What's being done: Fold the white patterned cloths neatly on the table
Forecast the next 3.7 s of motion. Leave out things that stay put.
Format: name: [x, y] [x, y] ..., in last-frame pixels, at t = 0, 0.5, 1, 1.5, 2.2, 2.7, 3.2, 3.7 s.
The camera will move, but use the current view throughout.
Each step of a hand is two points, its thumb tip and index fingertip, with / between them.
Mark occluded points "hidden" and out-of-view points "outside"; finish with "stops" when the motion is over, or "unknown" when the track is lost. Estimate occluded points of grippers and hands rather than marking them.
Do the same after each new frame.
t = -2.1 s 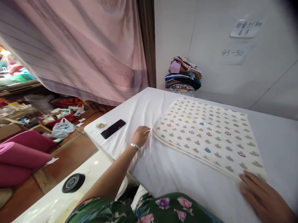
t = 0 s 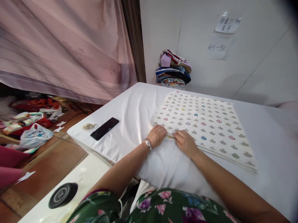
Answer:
left hand: [166, 134]/[167, 135] [165, 136]/[167, 137] [164, 136]/[166, 135] [164, 136]/[165, 134] [163, 134]/[164, 133] [161, 131]/[163, 131] [156, 135]/[161, 134] [155, 136]/[160, 135]
right hand: [176, 138]/[171, 135] [176, 139]/[172, 139] [177, 141]/[172, 140] [179, 138]/[174, 135] [178, 139]/[175, 140] [181, 140]/[176, 139] [181, 143]/[174, 143] [164, 130]/[160, 122]

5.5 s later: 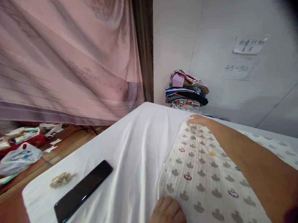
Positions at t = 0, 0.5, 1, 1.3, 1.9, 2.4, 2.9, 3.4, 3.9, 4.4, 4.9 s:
white patterned cloth: [237, 173] [233, 172] [241, 167] [242, 168] [237, 177] [256, 194] [276, 207] [270, 202] [268, 198] stops
left hand: [182, 214]/[180, 221] [183, 211]/[179, 218] [185, 216]/[181, 220] [186, 219]/outside outside [177, 222]/[188, 221] outside outside outside outside outside
right hand: [187, 122]/[190, 116] [189, 122]/[188, 115] [181, 125]/[183, 122] [181, 126]/[183, 122] [236, 182]/[228, 165] unknown

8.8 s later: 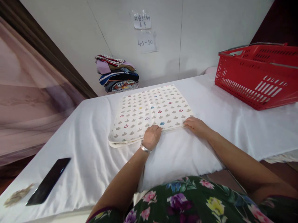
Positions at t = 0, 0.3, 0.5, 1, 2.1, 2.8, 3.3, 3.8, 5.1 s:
left hand: [161, 131]/[161, 131] [160, 130]/[161, 130] [160, 131]/[162, 130] [158, 133]/[163, 130] [165, 133]/[168, 128] [150, 138]/[151, 136] [150, 135]/[150, 136] [149, 136]/[151, 136] [151, 137]/[153, 137]
right hand: [186, 125]/[183, 126] [186, 125]/[183, 126] [186, 126]/[182, 127] [195, 126]/[188, 124] [185, 131]/[178, 129] [168, 132]/[164, 133] stops

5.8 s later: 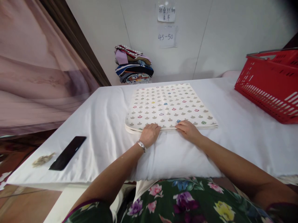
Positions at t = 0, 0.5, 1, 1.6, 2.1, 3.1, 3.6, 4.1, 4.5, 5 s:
left hand: [159, 129]/[160, 129] [158, 130]/[160, 131] [156, 131]/[159, 131] [158, 133]/[162, 132] [163, 136]/[167, 134] [145, 135]/[147, 133] [146, 135]/[148, 133] [146, 135]/[147, 135] [147, 137]/[147, 138] [145, 134]/[146, 135]
right hand: [178, 129]/[175, 129] [178, 128]/[174, 129] [186, 130]/[177, 128] [211, 127]/[202, 124] [204, 132]/[198, 127] [162, 136]/[159, 135] [162, 137]/[159, 134] [158, 137]/[155, 135] [156, 134]/[154, 136] [155, 136]/[153, 136]

